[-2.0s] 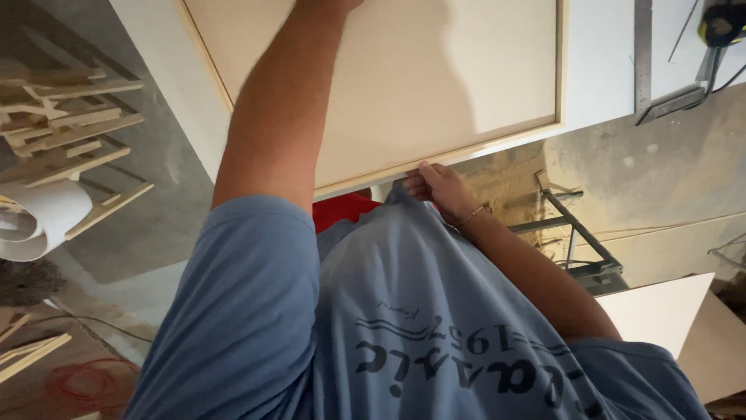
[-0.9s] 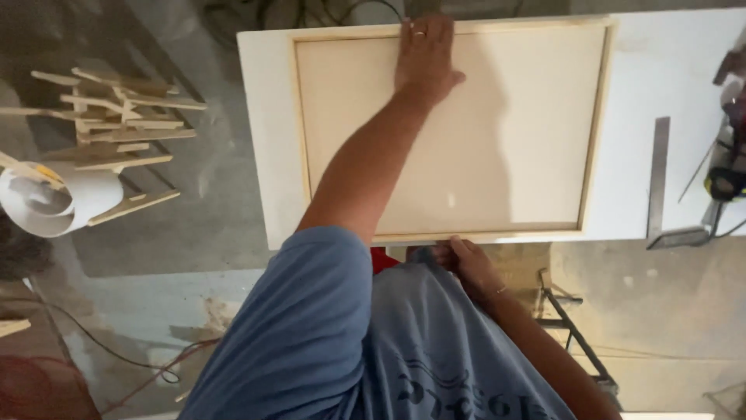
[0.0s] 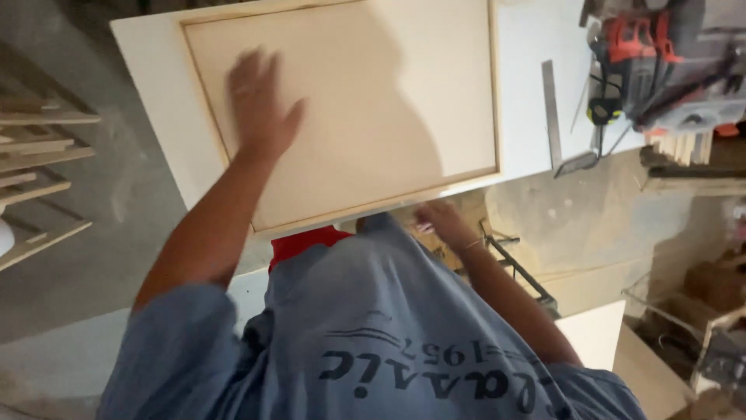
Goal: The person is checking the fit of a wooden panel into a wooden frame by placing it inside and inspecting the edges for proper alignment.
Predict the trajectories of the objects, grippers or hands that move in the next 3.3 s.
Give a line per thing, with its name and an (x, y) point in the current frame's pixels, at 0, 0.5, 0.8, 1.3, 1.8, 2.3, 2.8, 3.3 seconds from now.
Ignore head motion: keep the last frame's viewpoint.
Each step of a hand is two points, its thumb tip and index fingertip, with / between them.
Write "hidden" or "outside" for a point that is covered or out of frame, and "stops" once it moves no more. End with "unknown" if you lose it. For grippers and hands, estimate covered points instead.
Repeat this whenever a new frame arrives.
left hand: (301, 99)/(277, 56) (256, 207)/(239, 200) (262, 214)/(242, 201) (284, 235)/(260, 239) (285, 236)/(261, 238) (262, 213)/(234, 210) (249, 201)/(236, 217) (284, 97)/(259, 69)
right hand: (421, 206)/(417, 220) (501, 161)/(506, 159) (504, 163)/(515, 153) (406, 205)/(426, 195) (406, 204)/(428, 195) (488, 170)/(496, 161) (505, 163)/(508, 154) (497, 177)/(509, 163)

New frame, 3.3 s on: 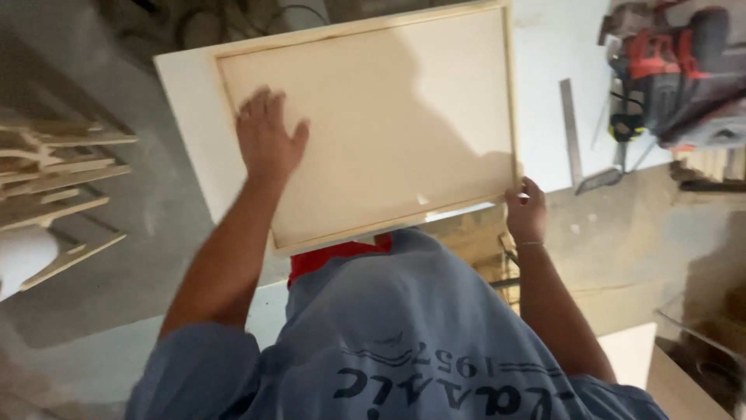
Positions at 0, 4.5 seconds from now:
right hand: (510, 192)/(523, 179) (396, 219)/(387, 230)

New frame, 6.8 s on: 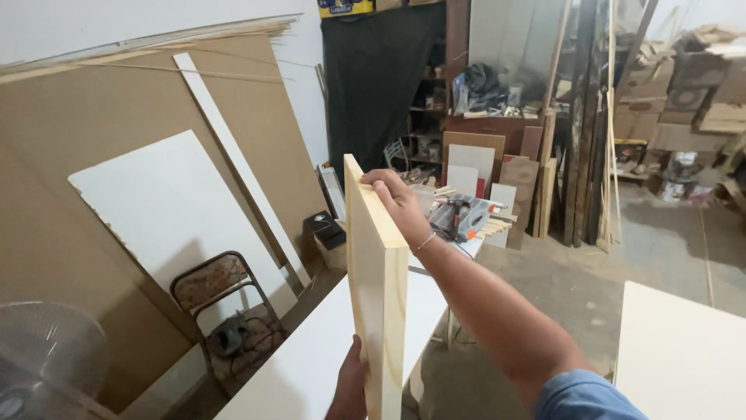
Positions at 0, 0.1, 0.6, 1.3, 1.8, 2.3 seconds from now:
wooden frame with beige panel: (373, 286) (374, 284) (375, 284) (388, 273) (401, 289) (405, 291)
left hand: (356, 335)/(374, 346) (355, 334)/(377, 343) (363, 335)/(386, 344) (285, 318)/(306, 311) (292, 291)/(299, 272) (294, 282)/(300, 269)
right hand: (377, 181)/(364, 183) (378, 181)/(364, 183) (382, 184)/(369, 184) (472, 224)/(465, 218) (488, 265)/(480, 243) (487, 261)/(488, 256)

